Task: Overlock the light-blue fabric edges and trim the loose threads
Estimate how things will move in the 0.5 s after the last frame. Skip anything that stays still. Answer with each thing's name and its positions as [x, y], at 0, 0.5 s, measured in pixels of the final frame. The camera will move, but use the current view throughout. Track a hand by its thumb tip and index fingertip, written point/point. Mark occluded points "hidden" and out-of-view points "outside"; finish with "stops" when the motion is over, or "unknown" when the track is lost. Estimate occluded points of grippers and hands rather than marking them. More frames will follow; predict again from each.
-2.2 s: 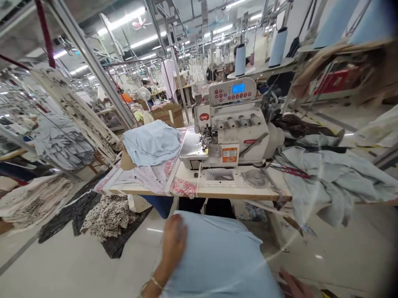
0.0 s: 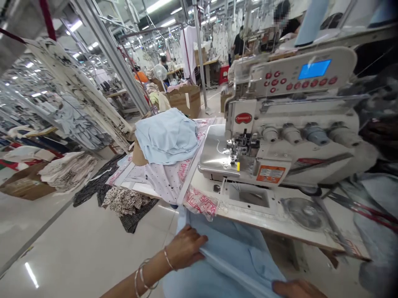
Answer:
light-blue fabric panel: [221, 272] [183, 203]
left hand: [208, 260]/[204, 248] [165, 152]/[156, 146]
right hand: [271, 293]/[264, 289] [229, 208]/[240, 213]

